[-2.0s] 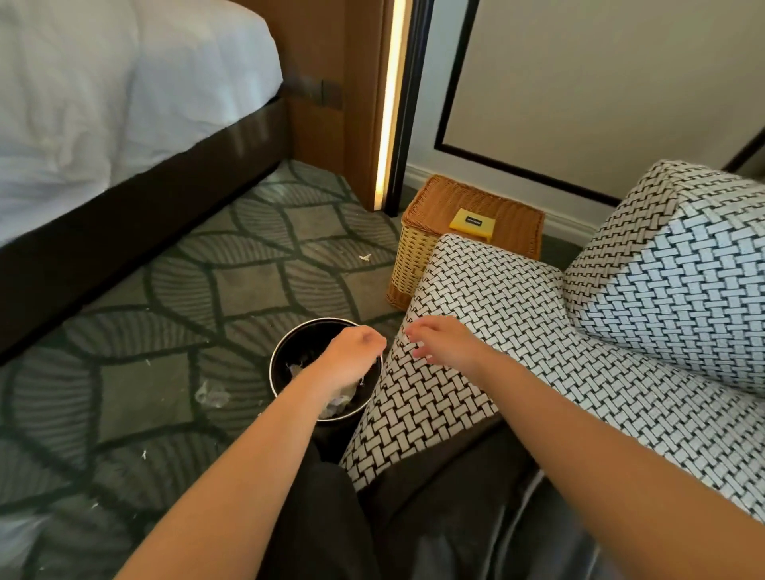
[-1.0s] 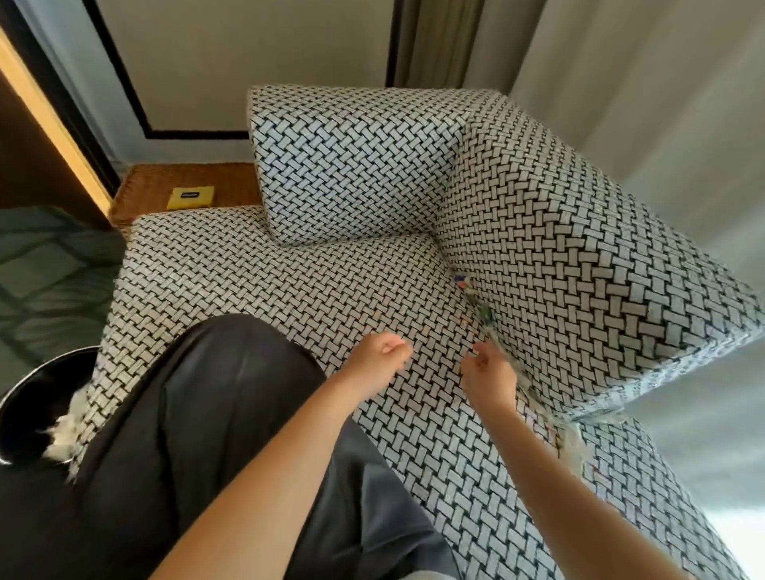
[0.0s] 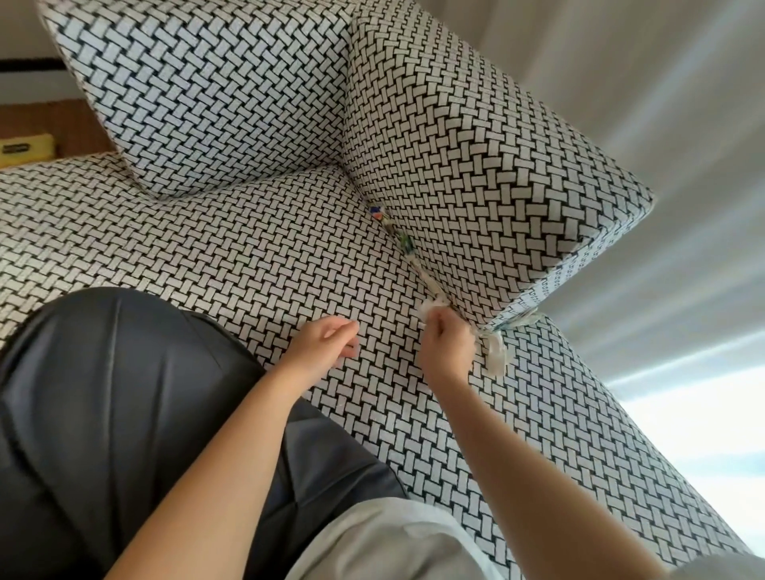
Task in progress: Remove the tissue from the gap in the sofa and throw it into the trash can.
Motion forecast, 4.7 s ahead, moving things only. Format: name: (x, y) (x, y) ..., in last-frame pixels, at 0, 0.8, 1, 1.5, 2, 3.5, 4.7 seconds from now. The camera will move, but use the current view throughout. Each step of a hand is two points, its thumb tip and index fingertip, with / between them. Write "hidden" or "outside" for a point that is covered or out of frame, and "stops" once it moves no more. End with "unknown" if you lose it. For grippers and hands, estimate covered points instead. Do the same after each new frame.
small white tissue scrap: (430, 307) (335, 339) (331, 336) (330, 336) (328, 336) outside hidden
long twisted white tissue: (429, 282) (429, 282) (423, 287) (416, 280) (392, 290) outside hidden
left hand: (356, 320)/(364, 328) (336, 341)/(341, 337) (328, 329)/(339, 333) (323, 315)/(337, 320) (327, 317)/(338, 321) outside outside
right hand: (438, 312)/(425, 324) (437, 308)/(455, 306) (430, 299)/(435, 310) (433, 292)/(430, 302) (418, 303)/(416, 309) outside outside

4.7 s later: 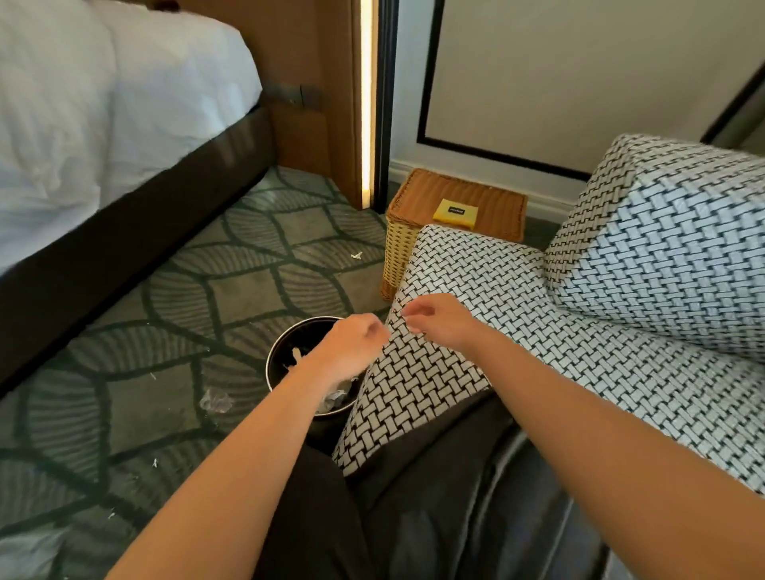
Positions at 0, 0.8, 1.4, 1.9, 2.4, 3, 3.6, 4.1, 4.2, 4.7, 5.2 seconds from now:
left hand: (388, 325)/(392, 335) outside/(758, 502) outside outside outside outside outside outside outside outside outside
right hand: (410, 318)/(399, 313) outside outside outside outside outside outside outside outside outside outside

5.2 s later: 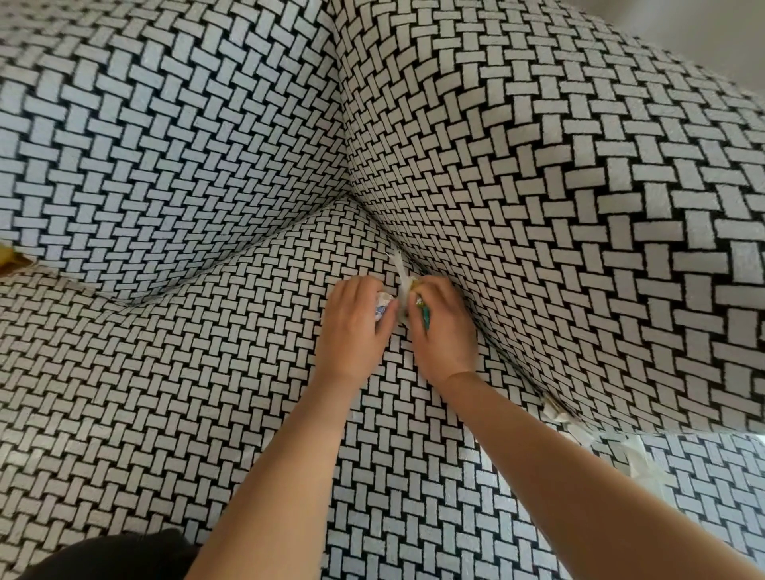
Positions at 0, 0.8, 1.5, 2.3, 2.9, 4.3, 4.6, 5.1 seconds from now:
tissue wad with red and blue wrapper: (382, 306) (340, 329) (277, 412) outside outside hidden hidden hidden
green and blue wrapper with tissue: (421, 311) (423, 302) (369, 368) outside outside hidden hidden hidden
left hand: (394, 300)/(380, 296) (369, 308)/(351, 337) (286, 384)/(300, 383) outside outside outside outside (359, 559)/(360, 506)
right hand: (413, 295)/(410, 301) (417, 289)/(420, 279) (381, 363)/(367, 356) outside outside outside outside (429, 459)/(401, 449)

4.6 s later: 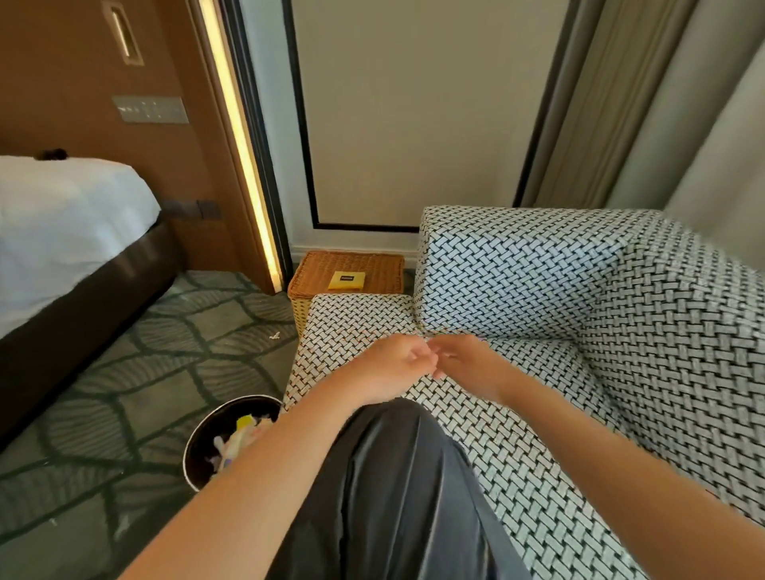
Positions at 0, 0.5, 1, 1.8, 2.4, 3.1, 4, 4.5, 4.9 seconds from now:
folded white tissue piece: hidden hidden outside outside outside outside outside (471, 417) (289, 376)
crumpled off-white tissue: hidden outside outside outside outside outside outside (528, 431) (356, 357)
left hand: (439, 356)/(438, 365) (596, 464)/(585, 464) outside/(641, 574) outside outside outside (629, 567)/outside (478, 400)/(480, 417) (295, 363)/(301, 373)
right hand: (430, 355)/(417, 358) (621, 489)/(597, 479) outside outside outside outside outside (537, 444)/(517, 437) (366, 362)/(359, 368)

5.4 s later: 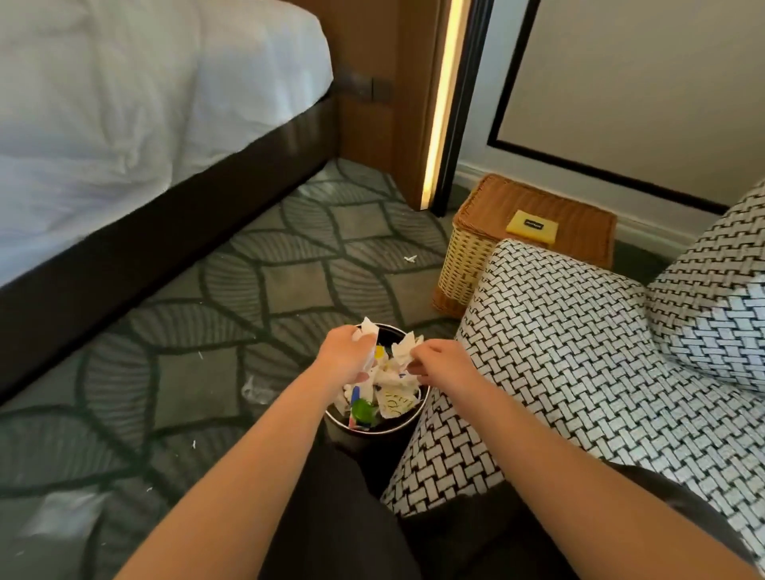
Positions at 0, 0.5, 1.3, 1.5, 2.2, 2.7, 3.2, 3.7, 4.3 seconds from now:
folded white tissue piece: (366, 335) (360, 371) hidden hidden hidden hidden hidden hidden hidden
crumpled off-white tissue: (406, 350) (379, 366) hidden hidden hidden hidden hidden hidden hidden
left hand: (368, 333)/(372, 339) (362, 366)/(359, 367) (357, 365)/(353, 361) (378, 345)/(377, 344) (682, 378)/(658, 369) outside outside outside outside
right hand: (413, 355)/(407, 367) (380, 375)/(387, 373) (388, 366)/(385, 370) (403, 344)/(396, 353) (707, 374)/(659, 361) outside outside outside outside

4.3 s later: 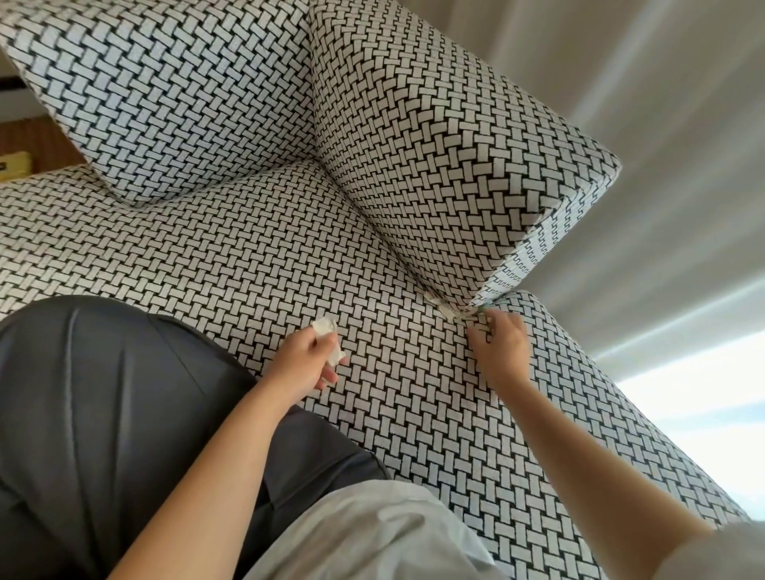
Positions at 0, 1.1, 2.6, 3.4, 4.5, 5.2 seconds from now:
white tissue strip: (327, 340) (327, 344) outside hidden hidden hidden
small white and teal wrapper: (477, 316) (479, 326) outside outside hidden hidden
left hand: (333, 331)/(341, 335) (331, 333)/(338, 337) outside outside (38, 230)/(70, 230) (413, 340)/(409, 336)
right hand: (470, 325)/(488, 308) (482, 330)/(481, 331) outside outside (112, 248)/(103, 244) (489, 356)/(492, 333)

